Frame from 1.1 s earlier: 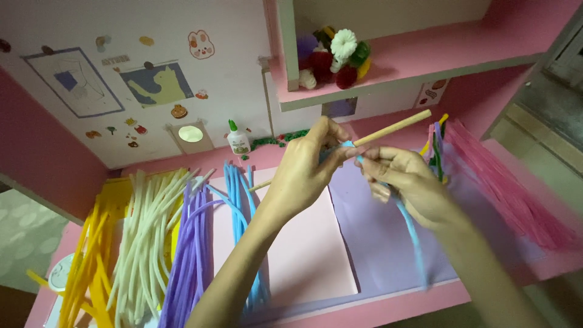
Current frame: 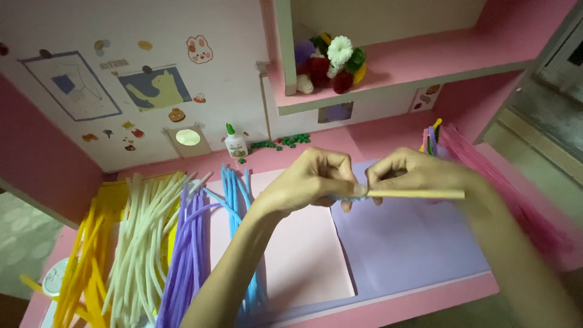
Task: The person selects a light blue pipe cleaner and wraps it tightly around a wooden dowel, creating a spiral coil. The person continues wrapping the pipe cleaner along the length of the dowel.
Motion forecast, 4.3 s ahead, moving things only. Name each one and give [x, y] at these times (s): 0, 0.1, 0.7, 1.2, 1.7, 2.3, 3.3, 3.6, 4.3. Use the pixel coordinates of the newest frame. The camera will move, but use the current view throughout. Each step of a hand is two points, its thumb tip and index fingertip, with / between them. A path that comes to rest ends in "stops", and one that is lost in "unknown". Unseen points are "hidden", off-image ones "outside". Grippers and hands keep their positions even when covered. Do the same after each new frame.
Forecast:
wooden dowel: [366, 193] [360, 204] [349, 184] [346, 168] [351, 167] [362, 214] [342, 192] [336, 175] [352, 167]
light blue pipe cleaner: [357, 197] [373, 194] [396, 178] [391, 177] [362, 170] [361, 213] [376, 189] [369, 173] [353, 168]
left hand: [361, 192]/[356, 193] [364, 204]/[357, 205] [356, 188]/[351, 190] [349, 165]/[348, 171] [348, 163]/[344, 173] [357, 209]/[352, 213] [349, 195]/[348, 198] [347, 172]/[346, 176] [345, 164]/[337, 172]
right hand: [368, 191]/[372, 205] [367, 197]/[373, 205] [372, 182]/[379, 189] [365, 171]/[360, 169] [362, 172]/[362, 171] [361, 212]/[369, 215] [375, 187]/[373, 195] [375, 177]/[367, 176] [369, 172]/[362, 171]

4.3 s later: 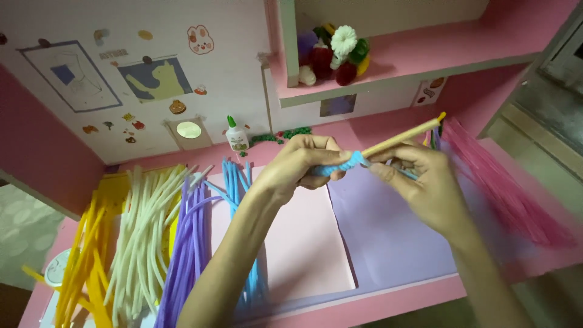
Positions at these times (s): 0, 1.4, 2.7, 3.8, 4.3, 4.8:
wooden dowel: [355, 158] [338, 172] [367, 191] [341, 170] [359, 159] [353, 190]
light blue pipe cleaner: [356, 159] [367, 168] [365, 191] [372, 163] [371, 154] [364, 190]
left hand: [348, 155]/[340, 164] [345, 172]/[344, 176] [360, 187]/[349, 192] [352, 162]/[342, 175] [359, 154]/[345, 168] [354, 186]/[346, 191]
right hand: [372, 163]/[364, 163] [377, 173]/[372, 174] [373, 188]/[375, 193] [386, 171]/[378, 165] [390, 161]/[385, 155] [378, 192]/[382, 193]

